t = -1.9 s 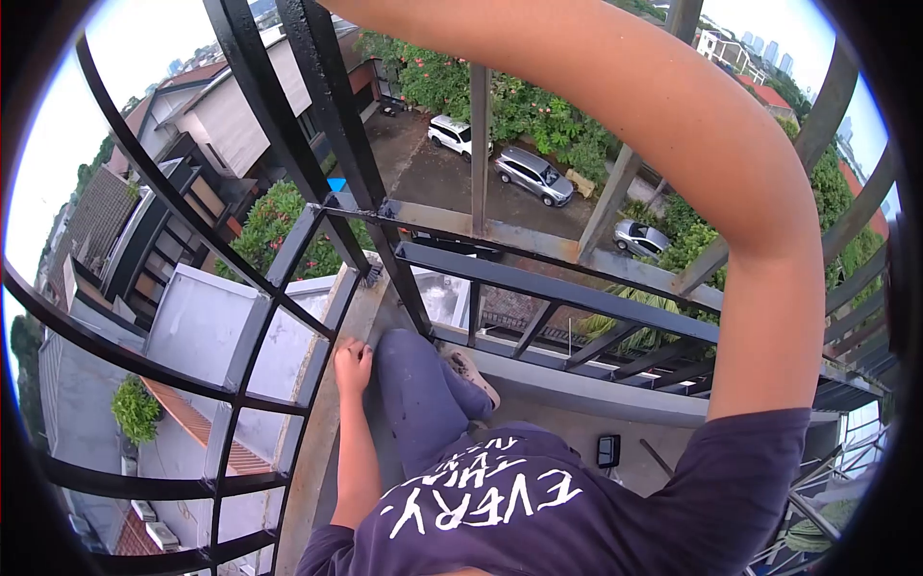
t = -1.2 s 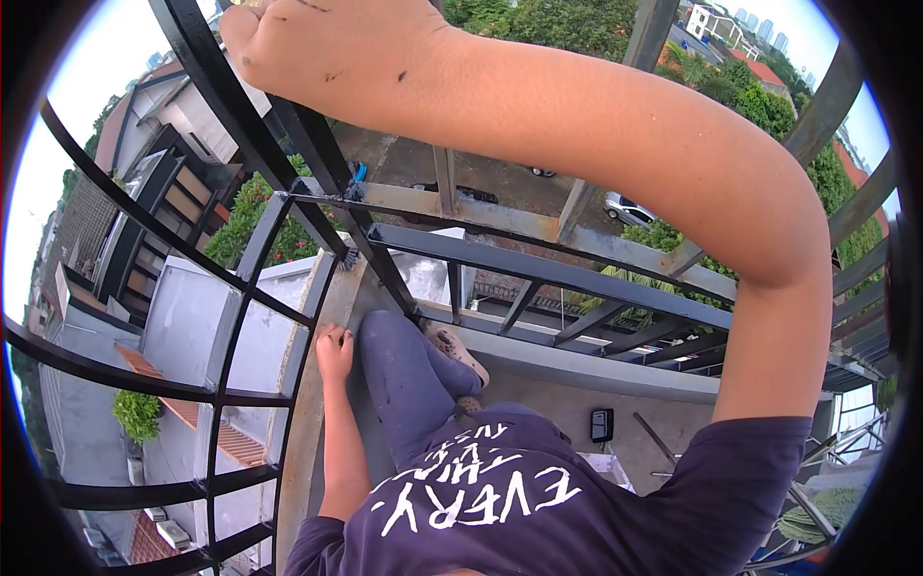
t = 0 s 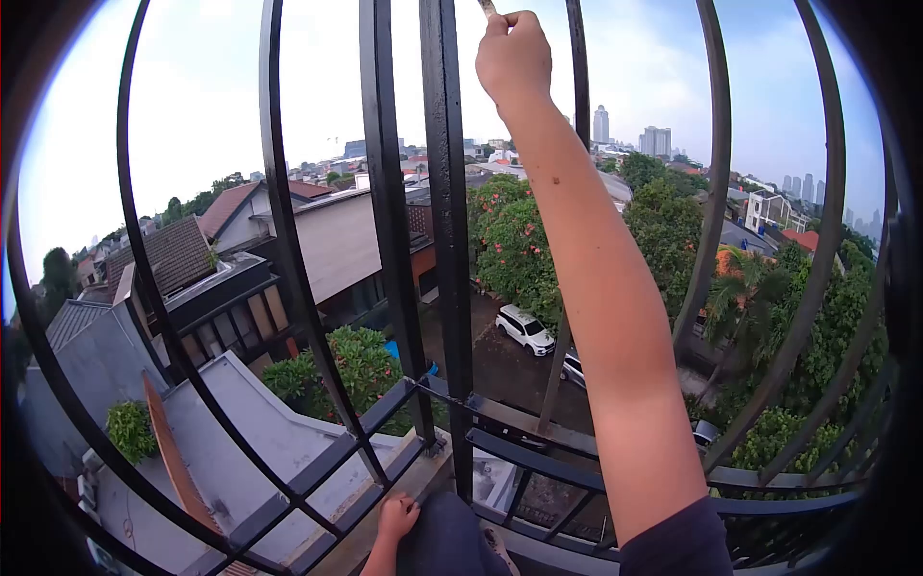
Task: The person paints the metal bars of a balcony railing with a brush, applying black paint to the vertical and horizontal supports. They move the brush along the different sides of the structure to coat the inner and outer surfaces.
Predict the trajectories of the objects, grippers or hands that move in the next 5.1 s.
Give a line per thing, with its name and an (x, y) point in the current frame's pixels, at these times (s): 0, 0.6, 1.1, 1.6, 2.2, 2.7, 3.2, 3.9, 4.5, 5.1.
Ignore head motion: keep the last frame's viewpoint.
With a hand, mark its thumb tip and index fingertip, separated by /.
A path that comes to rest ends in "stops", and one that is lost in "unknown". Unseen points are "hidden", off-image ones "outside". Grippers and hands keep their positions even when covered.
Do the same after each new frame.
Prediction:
paintbrush with orange-tipped handle: (489, 9) outside hidden hidden hidden hidden hidden hidden (469, 184) (479, 362)
right hand: (496, 16)/(502, 27) outside outside outside outside outside unknown

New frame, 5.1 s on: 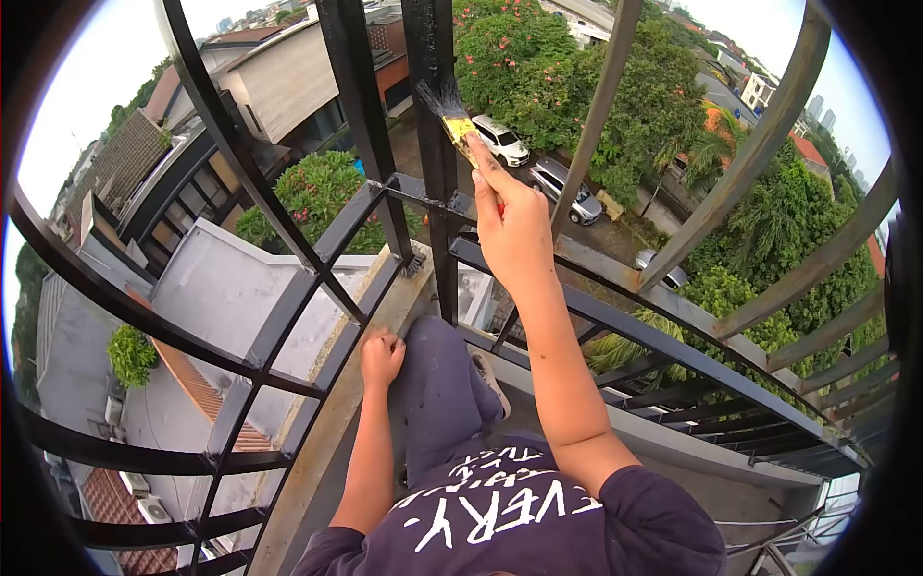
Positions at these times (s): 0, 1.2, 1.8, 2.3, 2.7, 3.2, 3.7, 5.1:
paintbrush with orange-tipped handle: (472, 145) (554, 301) (552, 263) (503, 209) (565, 247) (645, 298) (626, 298) (617, 298)
right hand: (477, 178)/(473, 139) (558, 358)/(561, 337) (542, 320)/(554, 283) (483, 204)/(496, 205) (540, 232)/(555, 241) (631, 268)/(638, 292) (610, 268)/(622, 301) (595, 271)/(607, 296)

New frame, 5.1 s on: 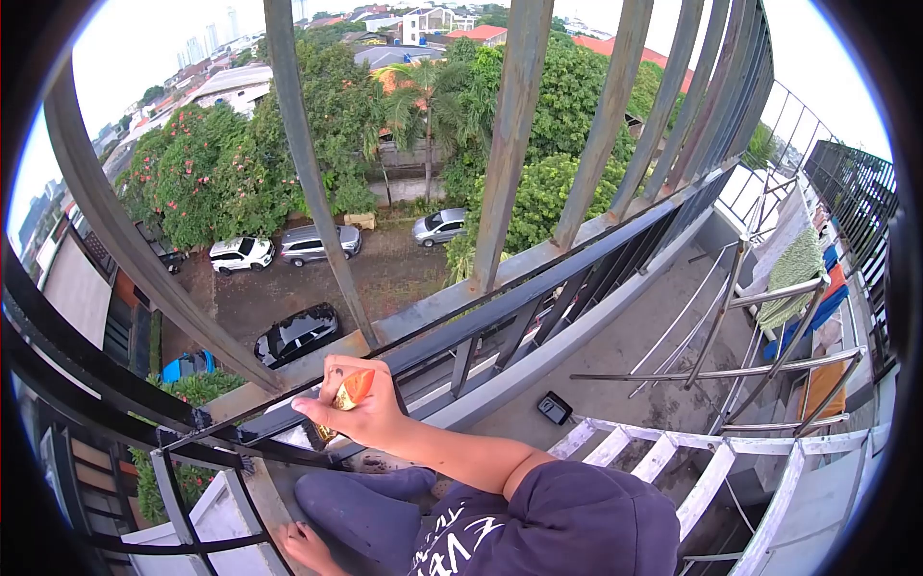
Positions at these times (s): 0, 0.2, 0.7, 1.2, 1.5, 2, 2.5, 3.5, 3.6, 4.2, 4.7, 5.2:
paintbrush with orange-tipped handle: (339, 402) (337, 407) (354, 399) (446, 364) (512, 365) (575, 367) (557, 356) (503, 352) (503, 350) (509, 370) (533, 385) (518, 383)
left hand: (297, 525)/(297, 530) (298, 525)/(298, 530) (296, 524)/(298, 531) (362, 475)/(353, 487) (425, 463)/(404, 471) (473, 457)/(444, 465) (460, 442)/(439, 454) (413, 422)/(393, 431) (413, 423)/(393, 432) (404, 429)/(387, 446) (416, 442)/(396, 451) (418, 450)/(397, 461)
right hand: (299, 406)/(330, 410) (294, 414)/(326, 413) (310, 400)/(344, 404) (400, 339)/(432, 367) (472, 333)/(503, 366) (553, 328)/(566, 362) (532, 318)/(556, 352) (486, 332)/(502, 353) (481, 330)/(500, 352) (475, 344)/(497, 365) (495, 357)/(524, 380) (484, 360)/(514, 380)

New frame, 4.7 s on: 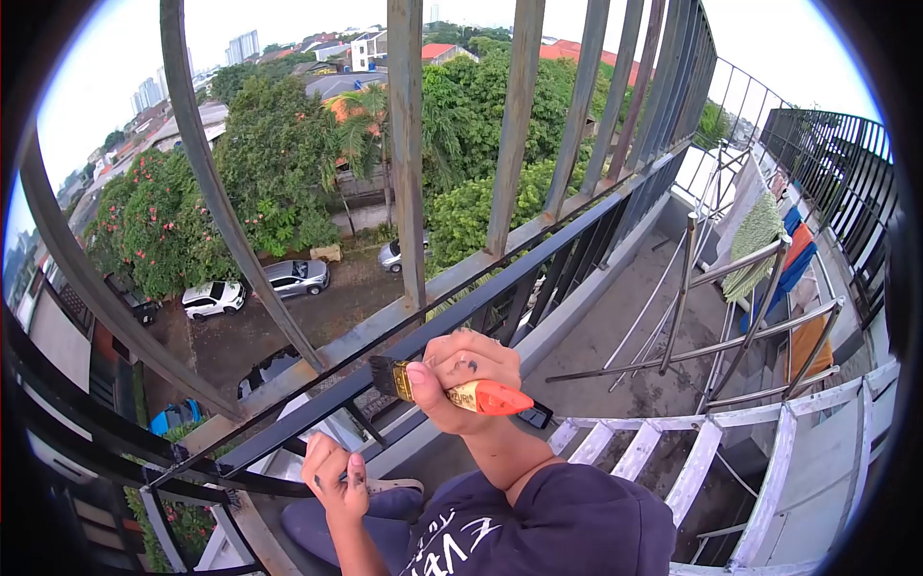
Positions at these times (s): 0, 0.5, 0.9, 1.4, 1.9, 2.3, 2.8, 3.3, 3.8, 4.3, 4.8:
paintbrush with orange-tipped handle: (440, 387) (431, 387) (410, 383) (391, 386) (361, 396) (356, 387) (338, 375) (342, 361) (307, 436) (182, 465) (168, 451)
left hand: (363, 455)/(349, 466) (368, 462)/(352, 475) (360, 460)/(346, 473) (351, 466)/(340, 479) (340, 464)/(335, 481) (348, 457)/(343, 475) (342, 459)/(338, 477) (342, 458)/(339, 476) (313, 485)/(314, 499) (269, 550)/(286, 564) (294, 560)/(298, 566)
right hand: (399, 364)/(431, 383) (396, 368)/(428, 385) (373, 365)/(407, 382) (350, 379)/(388, 386) (334, 402)/(346, 394) (339, 432)/(343, 400) (331, 427)/(334, 394) (336, 406)/(342, 378) (315, 439)/(315, 435) (174, 473)/(184, 467) (142, 434)/(164, 434)

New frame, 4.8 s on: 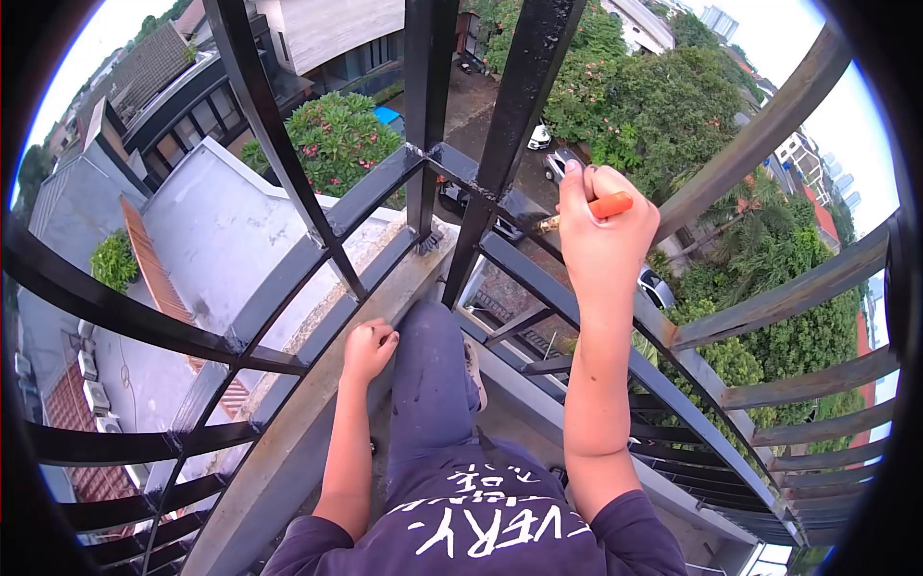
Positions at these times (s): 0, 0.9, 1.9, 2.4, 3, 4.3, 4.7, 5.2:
paintbrush with orange-tipped handle: (570, 216) (563, 203) (561, 196) (577, 203) (574, 216) (575, 229) (614, 238) (593, 250)
right hand: (570, 169)/(594, 209) (564, 157)/(584, 200) (563, 152)/(585, 192) (573, 168)/(594, 213) (587, 171)/(596, 215) (550, 241)/(575, 235) (602, 186)/(597, 240) (592, 200)/(593, 247)

